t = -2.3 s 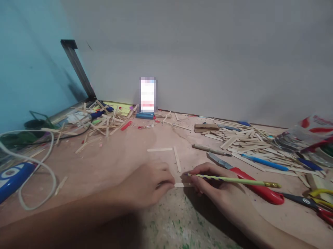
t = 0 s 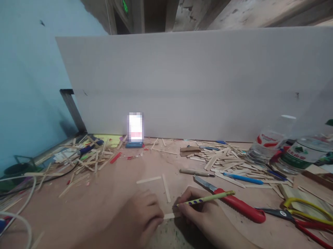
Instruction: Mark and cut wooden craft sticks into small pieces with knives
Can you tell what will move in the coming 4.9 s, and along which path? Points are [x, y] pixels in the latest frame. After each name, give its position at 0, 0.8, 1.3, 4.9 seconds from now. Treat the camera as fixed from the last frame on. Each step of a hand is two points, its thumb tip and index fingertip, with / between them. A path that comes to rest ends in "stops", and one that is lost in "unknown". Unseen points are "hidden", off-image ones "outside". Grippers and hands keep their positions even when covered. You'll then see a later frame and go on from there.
yellow-green pencil with blue spots: [207, 199] [219, 160] [214, 199] [312, 160]
wooden craft stick: [170, 216] [174, 179] [172, 216] [178, 219]
left hand: [157, 216]/[161, 226] [166, 192]/[167, 198] [163, 215]/[164, 225] unknown
right hand: [179, 207]/[180, 211] [185, 183]/[188, 184] [179, 202]/[184, 211] [245, 170]/[250, 177]

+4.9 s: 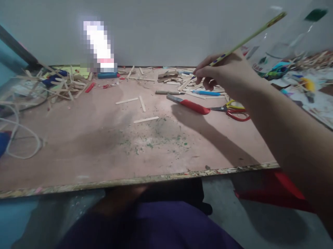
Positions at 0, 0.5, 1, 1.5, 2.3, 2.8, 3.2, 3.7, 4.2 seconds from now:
yellow-green pencil with blue spots: [242, 43] [227, 54] [184, 91] [185, 85] [174, 100] [168, 110] [169, 109] [179, 119] [172, 119]
wooden craft stick: [146, 120] [146, 120] [146, 120] [147, 121] [145, 123] [146, 124] [147, 126] [150, 131] [149, 130]
right hand: [196, 74]/[196, 75] [188, 81]/[188, 80] [159, 106]/[159, 105] [159, 100]/[163, 102] [148, 112]/[147, 114] [146, 117]/[149, 122] [147, 114]/[149, 121] [152, 123]/[152, 130] [151, 124]/[154, 131]

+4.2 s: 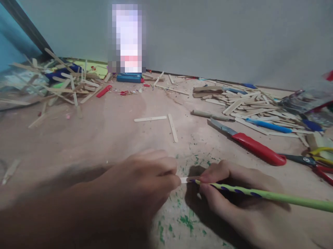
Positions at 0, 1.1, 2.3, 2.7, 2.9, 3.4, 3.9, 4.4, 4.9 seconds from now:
yellow-green pencil with blue spots: [265, 195] [249, 190] [246, 190] [246, 190] [244, 186] [244, 188] [243, 187] [241, 186] [240, 186]
left hand: [170, 184]/[175, 196] [171, 181]/[181, 188] [170, 182]/[177, 194] [171, 180]/[175, 194] [169, 181]/[175, 192] [170, 182]/[174, 195] [171, 182]/[174, 194] [170, 182]/[180, 189] [170, 181]/[174, 194]

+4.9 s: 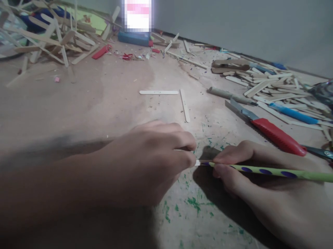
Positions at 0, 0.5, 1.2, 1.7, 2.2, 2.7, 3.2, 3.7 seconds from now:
right hand: [216, 159]/[221, 176] [212, 160]/[216, 172] [209, 159]/[213, 170] [208, 160]/[214, 175] [209, 160]/[215, 172] [213, 161]/[221, 174] [214, 159]/[219, 171] [207, 161]/[222, 169]

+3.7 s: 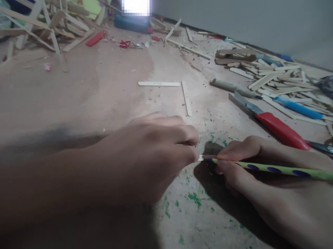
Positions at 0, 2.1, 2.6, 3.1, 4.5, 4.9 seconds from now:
yellow-green pencil with blue spots: [276, 170] [300, 147] [315, 156] [312, 163] [323, 160] [332, 164]
wooden craft stick: [201, 158] [249, 172] [249, 172] [249, 172] [202, 157] [199, 155]
right hand: [209, 156]/[224, 164] [240, 152]/[239, 158] [232, 147]/[230, 156] [236, 143]/[224, 146] [231, 146]/[224, 160] [228, 147]/[222, 166]

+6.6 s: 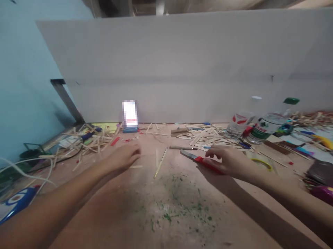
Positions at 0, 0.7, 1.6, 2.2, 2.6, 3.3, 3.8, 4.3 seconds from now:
wooden craft stick: [164, 122] [199, 53] [170, 169] [171, 182] [171, 189] [171, 194] [170, 191] [170, 191]
gray-green pen-style craft knife: [182, 147] [182, 147] [182, 147] [190, 133] [214, 130] [181, 173] [175, 173] [174, 179]
left hand: [144, 156]/[143, 151] [189, 71]/[191, 73] [159, 169]/[158, 175] unknown
right hand: [202, 159]/[204, 157] [81, 203]/[109, 152] [185, 147]/[184, 142] [192, 138]/[191, 139] [206, 135]/[205, 137] [172, 169]/[174, 179] [164, 179]/[177, 180] [169, 179]/[180, 189]

